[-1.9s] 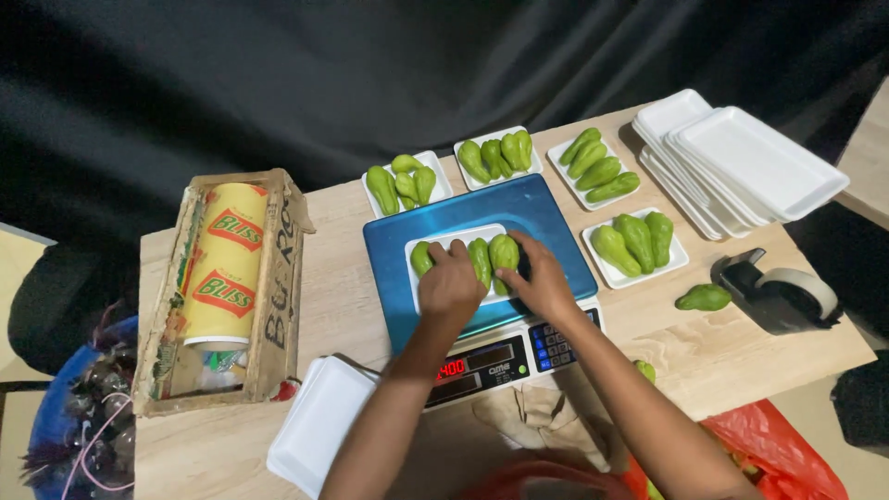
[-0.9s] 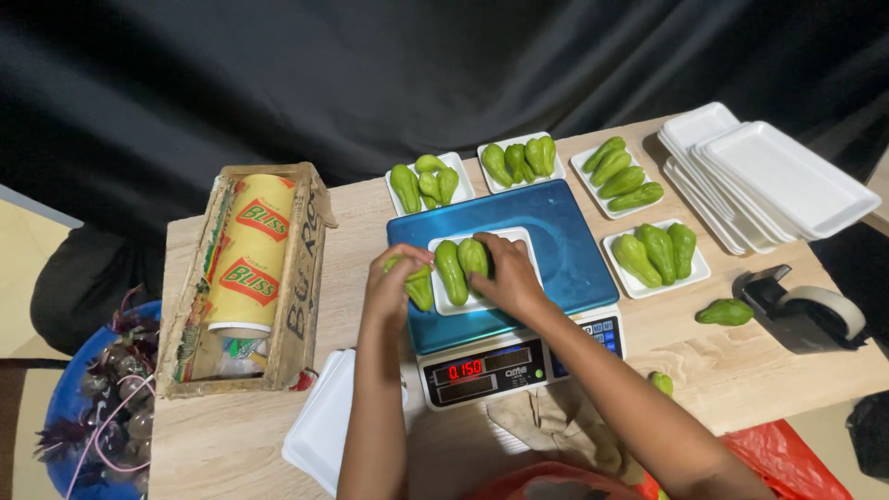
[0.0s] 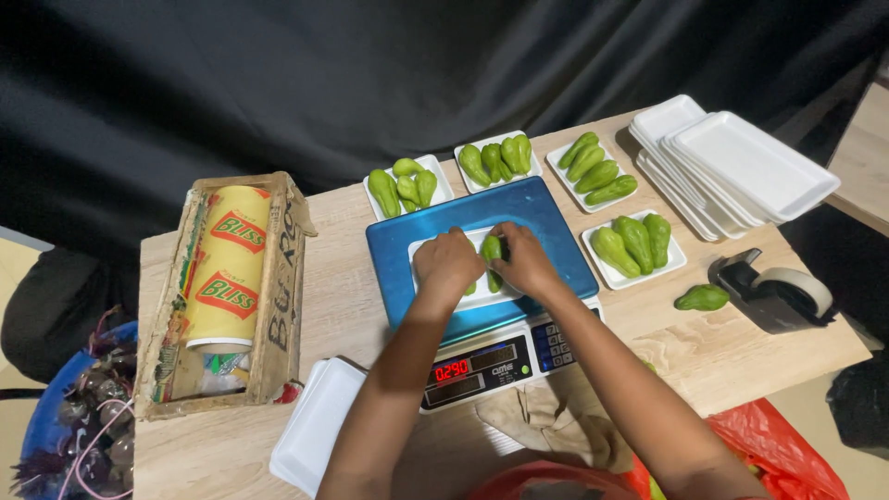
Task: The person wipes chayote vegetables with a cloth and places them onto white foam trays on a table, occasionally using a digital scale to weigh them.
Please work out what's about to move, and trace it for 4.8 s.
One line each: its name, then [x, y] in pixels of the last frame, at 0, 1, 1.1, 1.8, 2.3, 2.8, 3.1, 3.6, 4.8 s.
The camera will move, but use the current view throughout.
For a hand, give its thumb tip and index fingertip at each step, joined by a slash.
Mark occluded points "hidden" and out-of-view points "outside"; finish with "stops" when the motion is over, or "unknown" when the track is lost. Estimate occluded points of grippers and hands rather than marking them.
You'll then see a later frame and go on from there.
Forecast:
green chayote: [492, 258] [492, 266] [492, 265] [488, 256] [488, 256] [490, 261] [489, 268] [487, 280] [487, 280]
small pale green chayote: hidden hidden hidden hidden hidden hidden hidden [469, 211] [495, 252]
left hand: [474, 256]/[455, 248] [465, 270]/[467, 244] [451, 261]/[466, 239] [439, 255]/[450, 247] [461, 271]/[464, 252] [474, 272]/[464, 256] [473, 263]/[471, 257] [498, 214]/[487, 214] [473, 266]/[463, 245]

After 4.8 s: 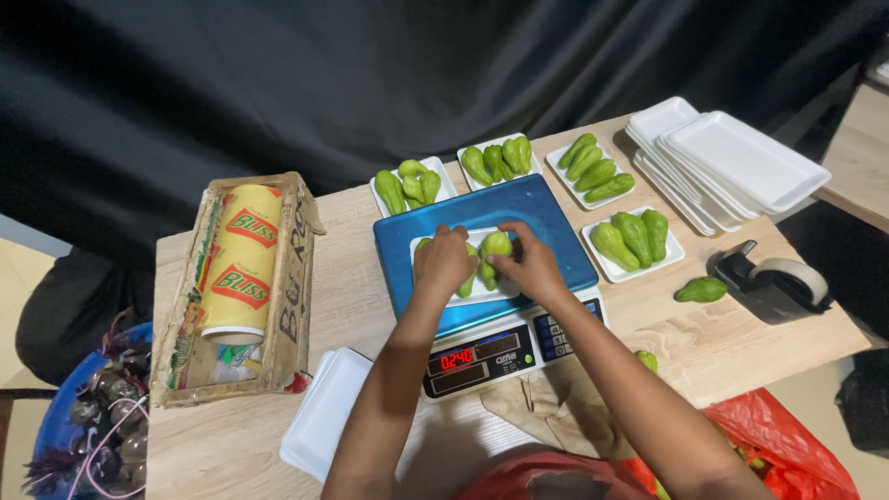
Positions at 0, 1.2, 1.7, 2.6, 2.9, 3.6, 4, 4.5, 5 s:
small green chayote: hidden [431, 263] [432, 281] stops
small pale green chayote: [496, 247] [480, 271] stops
left hand: [475, 260]/[465, 241] [442, 253]/[431, 242] [421, 243]/[410, 238] [426, 269]/[415, 245] [342, 376]/[328, 350] [310, 421]/[293, 400] [413, 323]/[394, 304] [423, 259]/[396, 256] [432, 283]/[410, 267]
right hand: [490, 260]/[500, 229] [495, 280]/[500, 237] [507, 272]/[506, 240] [540, 278]/[537, 259] [633, 318]/[628, 305] [587, 354]/[577, 343] [529, 304]/[529, 288] [496, 259]/[509, 239] [526, 263]/[520, 252]

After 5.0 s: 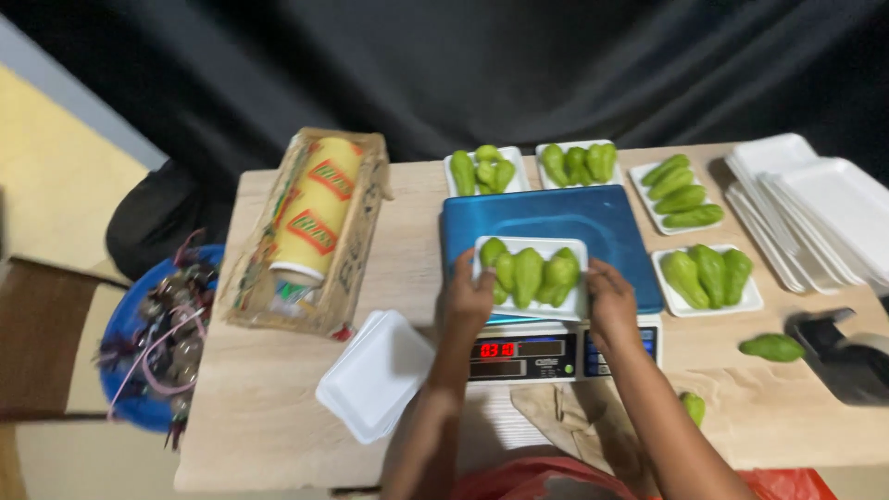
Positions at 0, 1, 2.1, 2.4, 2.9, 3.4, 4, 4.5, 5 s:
white foam tray: [529, 278] [534, 291] [521, 284] [512, 284] [492, 268] [425, 207] [403, 203] stops
small pale green chayote: [561, 269] [561, 269] [561, 269] [561, 269] [561, 269] [561, 269] [561, 269] [561, 269] [430, 166]
cardboard box with cling film roll: [308, 231] [309, 233] [283, 218] stops
left hand: [490, 270]/[472, 249] [364, 245]/[335, 218] [441, 269]/[446, 257] [446, 265]/[460, 262] [429, 262]/[437, 252] [370, 216]/[373, 208] [362, 211]/[368, 205] [366, 200]/[368, 204] [442, 204]/[448, 173]
right hand: [591, 273]/[586, 260] [595, 277]/[592, 264] [585, 267]/[583, 253] [573, 270]/[571, 255] [569, 272]/[573, 248] [581, 293]/[582, 269] [648, 329]/[642, 315] [631, 319]/[622, 309] [615, 322]/[604, 314]

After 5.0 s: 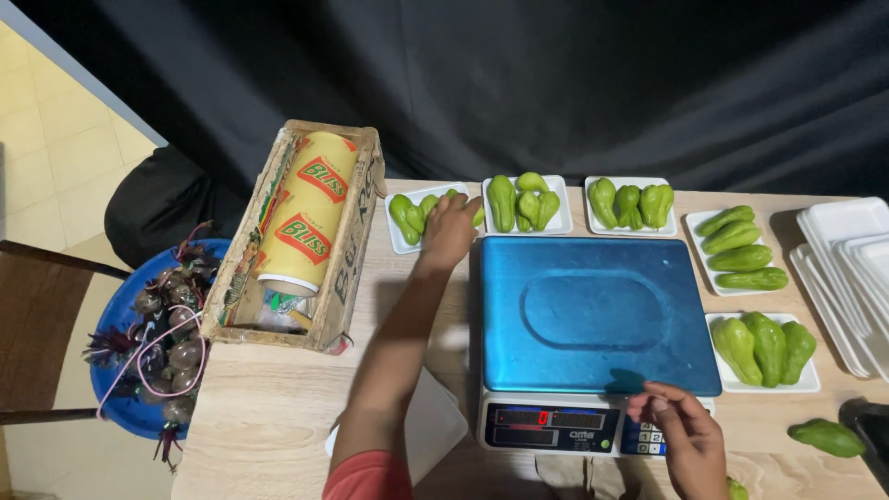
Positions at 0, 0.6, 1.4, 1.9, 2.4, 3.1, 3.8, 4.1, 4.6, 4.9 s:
small pale green chayote: [475, 215] [465, 203] [461, 209] [461, 207] [461, 207] [457, 211] [458, 212] [467, 213] [460, 214] [457, 205]
left hand: [470, 230]/[480, 197] [457, 214]/[464, 188] [444, 209]/[445, 195] [439, 212]/[442, 190] [443, 210]/[443, 192] [458, 221]/[446, 194] [448, 211]/[439, 202] [451, 205]/[447, 198] [424, 212]/[418, 196] [420, 219]/[421, 200]
right hand: [658, 400]/[645, 386] [648, 395]/[633, 385] [652, 396]/[635, 386] [656, 400]/[639, 390] [611, 320]/[598, 310] [453, 188]/[445, 185] [453, 193]/[459, 190] [466, 190]/[469, 189] [458, 200]/[452, 191] [453, 207]/[447, 187]

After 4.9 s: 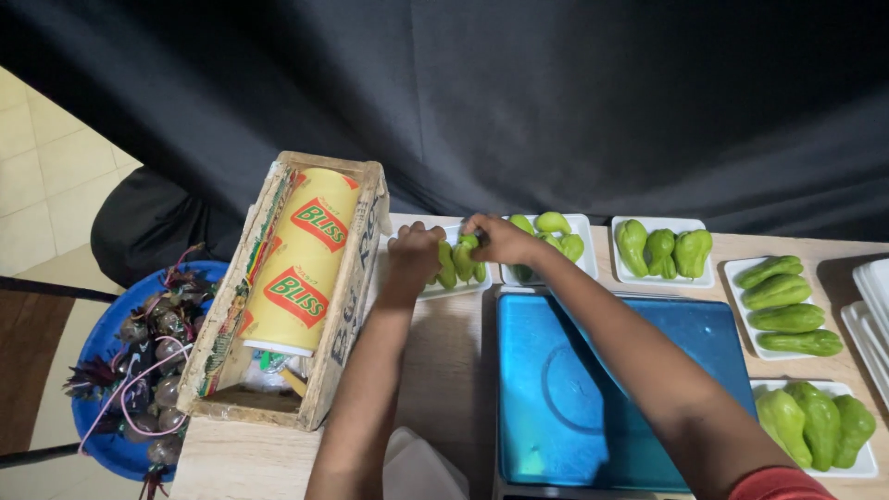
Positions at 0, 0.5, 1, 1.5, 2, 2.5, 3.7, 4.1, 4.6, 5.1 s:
white foam tray: [421, 469] [421, 469] [421, 469] [421, 469] [400, 483] [402, 481] [461, 454] [616, 392] [622, 412] [622, 412]
left hand: [432, 263]/[434, 243] [436, 254]/[436, 231] [371, 454]/outside outside outside outside outside [561, 442]/[564, 422] outside outside
right hand: [471, 257]/[464, 232] [469, 240]/[473, 223] [708, 418]/[697, 417] outside outside outside/[466, 487] [557, 498]/[542, 478] [682, 448]/[679, 424] outside outside

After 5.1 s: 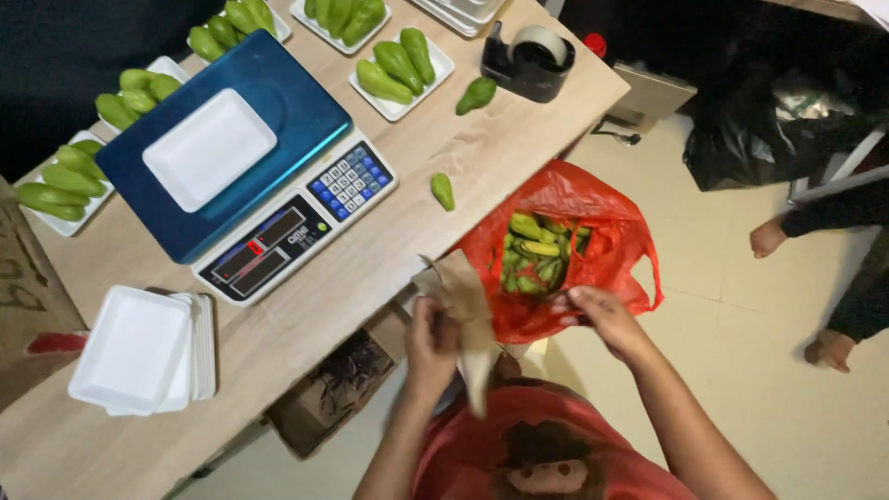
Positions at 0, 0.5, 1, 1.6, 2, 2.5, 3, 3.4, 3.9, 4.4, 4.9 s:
beige cloth: [464, 312] [630, 386] [648, 404] [642, 403] [636, 397] [661, 287] [634, 264] [614, 284] [608, 357] [615, 330] [589, 362]
red plastic bag of chayotes: [553, 253] [557, 260] [536, 248] [544, 254] stops
large light green chayote: hidden hidden [495, 253] [495, 253] [500, 253] [599, 270] [624, 341] [537, 345] [572, 352] [580, 323] [652, 346]
left hand: [449, 319]/[445, 310] [540, 318]/[544, 321] [450, 263]/[444, 262] [493, 246]/[501, 255] [509, 286]/[499, 284] [573, 302]/[551, 269] [584, 333]/[569, 317] [537, 319]/[526, 293] [580, 340]/[548, 299] [584, 329]/[560, 291] [618, 352]/[607, 315]
right hand: [570, 289]/[559, 294] [655, 351]/[597, 346] [681, 380]/[626, 379] [665, 406]/[640, 399] [670, 396]/[635, 379] [688, 313]/[685, 266] [638, 306]/[647, 261] [671, 273]/[637, 263] [625, 286]/[607, 294] [661, 294]/[651, 267] [581, 354]/[589, 320]

